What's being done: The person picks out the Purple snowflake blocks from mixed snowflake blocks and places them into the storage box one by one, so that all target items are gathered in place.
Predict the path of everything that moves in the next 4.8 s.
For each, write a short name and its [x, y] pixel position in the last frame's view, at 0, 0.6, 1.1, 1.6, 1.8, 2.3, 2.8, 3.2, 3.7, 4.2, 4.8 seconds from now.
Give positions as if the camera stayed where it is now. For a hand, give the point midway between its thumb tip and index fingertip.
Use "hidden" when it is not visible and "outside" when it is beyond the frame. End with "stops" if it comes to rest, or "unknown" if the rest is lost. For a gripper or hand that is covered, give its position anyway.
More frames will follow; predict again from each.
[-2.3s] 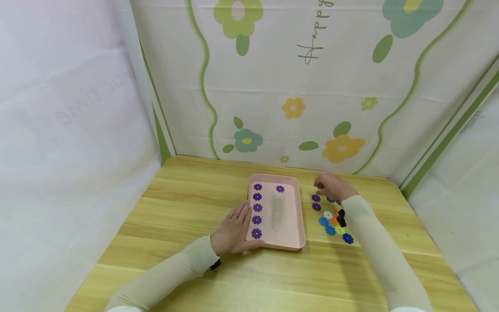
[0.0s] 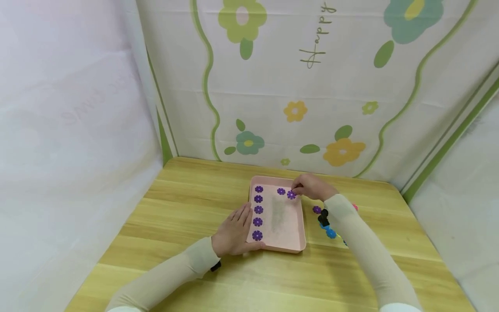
purple snowflake block: [292, 195] [282, 200] stops
purple snowflake block: [317, 210] [317, 210] [317, 210] [317, 210] [317, 210] [317, 210] [317, 210] [318, 211] [313, 203] [295, 201] [285, 210]
right hand: [294, 194] [283, 198] [283, 197] [301, 196] [310, 199] [318, 210] [316, 212] [317, 212] [315, 202] [297, 199] [285, 208]

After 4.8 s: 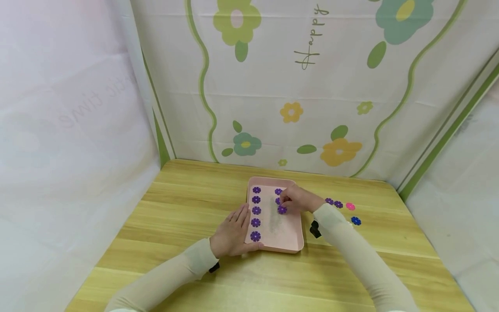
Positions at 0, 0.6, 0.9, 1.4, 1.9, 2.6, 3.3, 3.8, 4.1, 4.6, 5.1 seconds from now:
purple snowflake block: [329, 201] [329, 201] [329, 201] hidden hidden [329, 201] [329, 206] [316, 203] [303, 203] [286, 214] [282, 223]
right hand: [283, 208] [280, 209] [282, 207] [299, 202] [323, 203] [328, 207] [331, 206] [318, 202] [305, 203] [287, 213] [281, 222]

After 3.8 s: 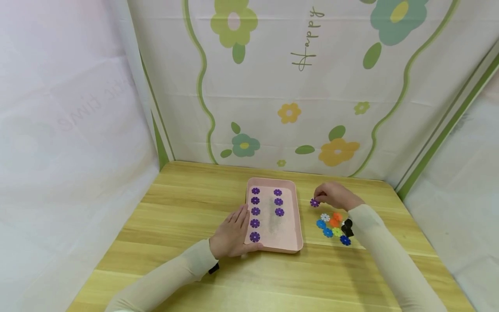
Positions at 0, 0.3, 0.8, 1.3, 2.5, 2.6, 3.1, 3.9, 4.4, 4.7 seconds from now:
purple snowflake block: [315, 203] [302, 203] [285, 214] [281, 223] stops
purple snowflake block: [337, 204] [337, 204] [337, 204] [337, 204] [337, 204] [337, 204] [337, 204] [327, 205] [322, 206] [309, 207]
right hand: [317, 202] [304, 203] [285, 213] [280, 222] [316, 199] [322, 198] [338, 201] [336, 211] [326, 207] [313, 208]

